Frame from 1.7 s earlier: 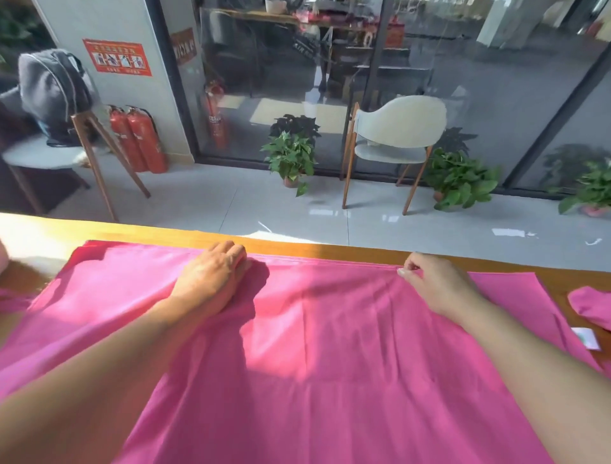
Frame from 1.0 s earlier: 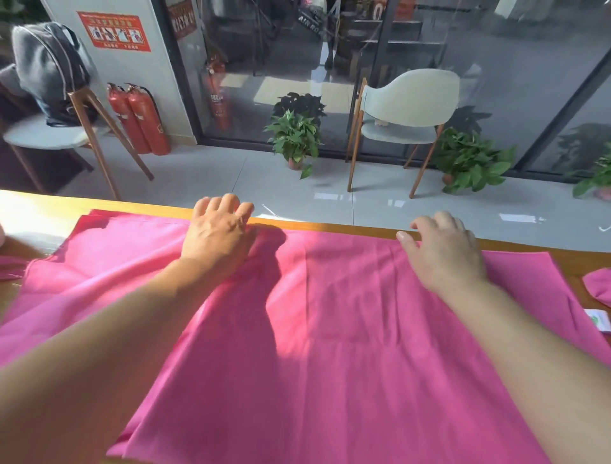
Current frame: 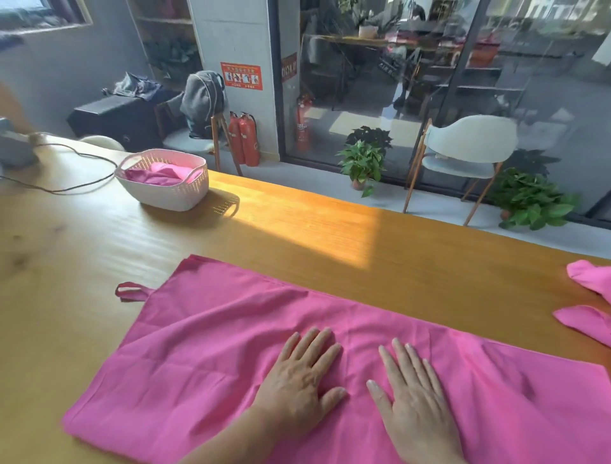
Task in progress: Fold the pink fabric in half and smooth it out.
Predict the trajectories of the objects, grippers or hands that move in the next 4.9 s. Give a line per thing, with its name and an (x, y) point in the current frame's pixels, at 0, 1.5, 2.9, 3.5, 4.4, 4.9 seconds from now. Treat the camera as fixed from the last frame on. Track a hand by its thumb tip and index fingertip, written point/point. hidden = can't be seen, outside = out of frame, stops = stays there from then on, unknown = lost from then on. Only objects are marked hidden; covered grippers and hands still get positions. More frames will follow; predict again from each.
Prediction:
pink cloth with hanging loop: (339, 397) (270, 394) (237, 381) (231, 394) (230, 383) (221, 384)
left hand: (348, 388)/(342, 337) (146, 342)/(145, 326) (141, 337)/(129, 348) (78, 364)/(54, 397) (68, 354)/(53, 384) (52, 351)/(39, 379)
right hand: (370, 380)/(382, 357) (191, 336)/(204, 326) (160, 270)/(163, 274) (168, 270)/(183, 271) (163, 262)/(186, 261) (154, 250)/(177, 257)

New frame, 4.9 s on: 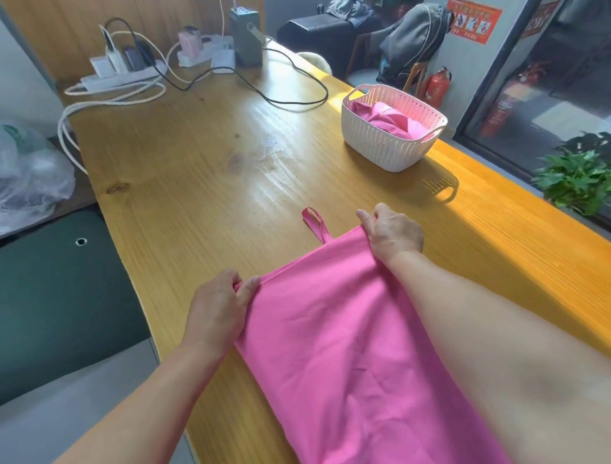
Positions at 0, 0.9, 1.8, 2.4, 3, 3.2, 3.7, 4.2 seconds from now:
pink cloth with hanging loop: (406, 421) outside outside outside outside outside outside outside
left hand: (255, 273)/(239, 295) (249, 265)/(235, 283) (331, 328)/(341, 294) (317, 336)/(330, 280) (355, 328)/(365, 278) (337, 299)/(344, 254) (435, 324)/(436, 277) (498, 374)/(509, 338)
right hand: (360, 209)/(375, 224) (381, 321)/(411, 288) outside outside/(477, 450) (453, 410)/(509, 395) (535, 462)/(603, 463) (493, 363)/(543, 353) (493, 378)/(530, 356)

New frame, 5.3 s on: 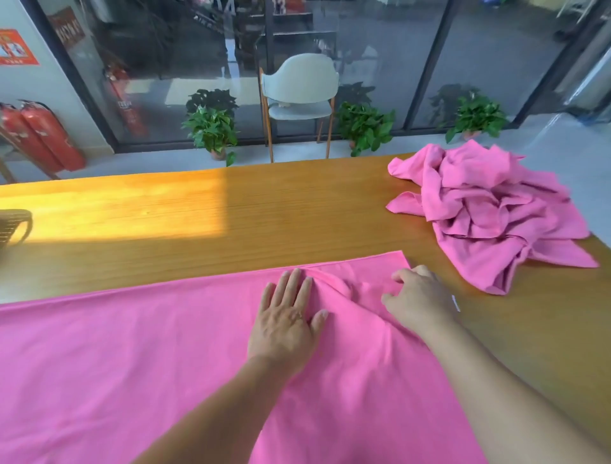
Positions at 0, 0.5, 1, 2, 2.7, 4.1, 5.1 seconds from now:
pink cloth with hanging loop: (186, 368) (217, 357) (205, 352) (213, 346) (261, 362) (224, 399) (217, 419)
left hand: (324, 306)/(307, 269) (335, 311)/(306, 270) (333, 305)/(306, 266) (330, 298)/(316, 263) (377, 348)/(352, 293) (206, 413)/(184, 356) outside/(188, 458)
right hand: (386, 292)/(393, 279) (418, 254)/(411, 252) (396, 245)/(397, 231) (436, 369)/(453, 342) (508, 421)/(526, 452) (378, 386)/(392, 330) outside

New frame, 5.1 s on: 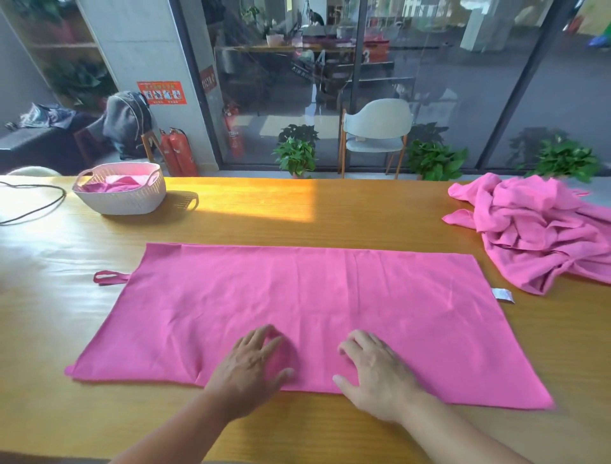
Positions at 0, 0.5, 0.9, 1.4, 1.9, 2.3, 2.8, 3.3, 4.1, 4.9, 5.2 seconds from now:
pink cloth with hanging loop: (310, 311) (309, 302) (303, 286) (301, 262) (306, 252) (305, 256) (300, 256) (306, 253) (306, 252) (265, 251) (264, 251)
left hand: (294, 369)/(288, 333) (261, 360)/(256, 363) (270, 292)/(268, 298) (279, 234)/(280, 240) (278, 227)/(272, 234) (277, 234)/(277, 231) (245, 257)/(245, 249) (240, 233)/(232, 243) (229, 258)/(216, 226) (158, 218)/(160, 219) (154, 208)/(144, 224)
right hand: (334, 374)/(337, 352) (376, 370)/(373, 361) (369, 317)/(387, 323) (357, 242)/(363, 247) (353, 220)/(364, 227) (348, 226)/(365, 230) (314, 245)/(311, 235) (315, 242)/(312, 229) (314, 241)/(311, 235) (232, 239)/(243, 245) (228, 240)/(242, 247)

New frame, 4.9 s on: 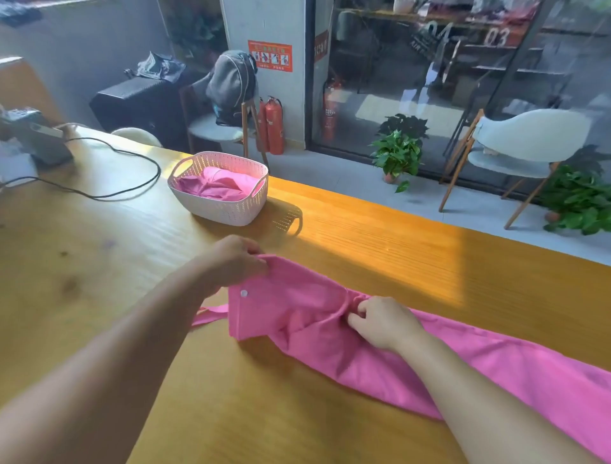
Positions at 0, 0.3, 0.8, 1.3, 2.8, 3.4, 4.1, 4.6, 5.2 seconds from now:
pink cloth with hanging loop: (406, 368) (397, 356) (408, 348) (416, 356) (400, 374) (378, 362) (343, 361) (320, 348) (310, 356)
left hand: (263, 267)/(265, 270) (257, 240)/(238, 249) (244, 271)/(244, 276) (232, 265)/(223, 278) (230, 281)/(221, 266) (237, 269)/(233, 269) (222, 264)/(216, 264) (213, 290)/(209, 304) (196, 292)/(185, 311)
right hand: (348, 313)/(363, 331) (340, 310)/(357, 325) (340, 302)/(350, 308) (343, 315)/(354, 319) (322, 320)/(330, 326) (300, 292)/(302, 296) (240, 259)/(249, 252) (244, 253)/(250, 256) (228, 255)/(242, 258)

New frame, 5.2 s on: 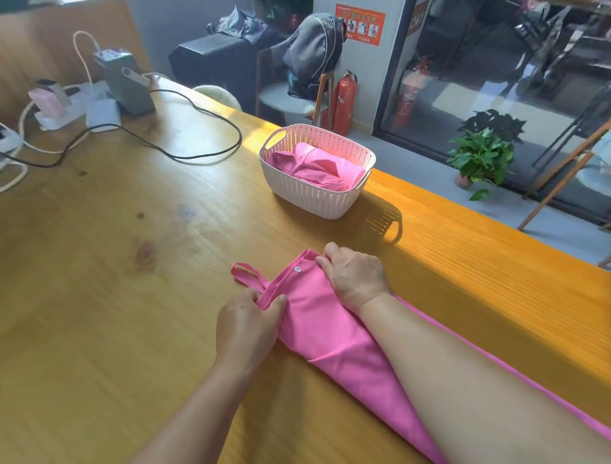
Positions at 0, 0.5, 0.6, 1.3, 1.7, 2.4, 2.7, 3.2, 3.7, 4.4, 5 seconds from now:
pink cloth with hanging loop: (415, 411) (497, 425) (502, 435) (495, 423) (496, 426) (510, 433) (525, 436) (494, 420) (527, 442) (556, 463) outside
left hand: (280, 293)/(265, 313) (281, 296)/(269, 293) (281, 305)/(265, 305) (268, 279)/(260, 283) (381, 322)/(381, 283) (328, 280)/(309, 249) (332, 281)/(314, 248) (423, 358)/(412, 309) (507, 411)/(487, 349) outside outside
right hand: (316, 254)/(332, 260) (396, 303)/(396, 295) (402, 316)/(404, 307) (400, 315)/(405, 291) (396, 312)/(411, 278) (374, 356)/(389, 309) (426, 355)/(448, 315) (500, 377)/(522, 340) outside outside outside

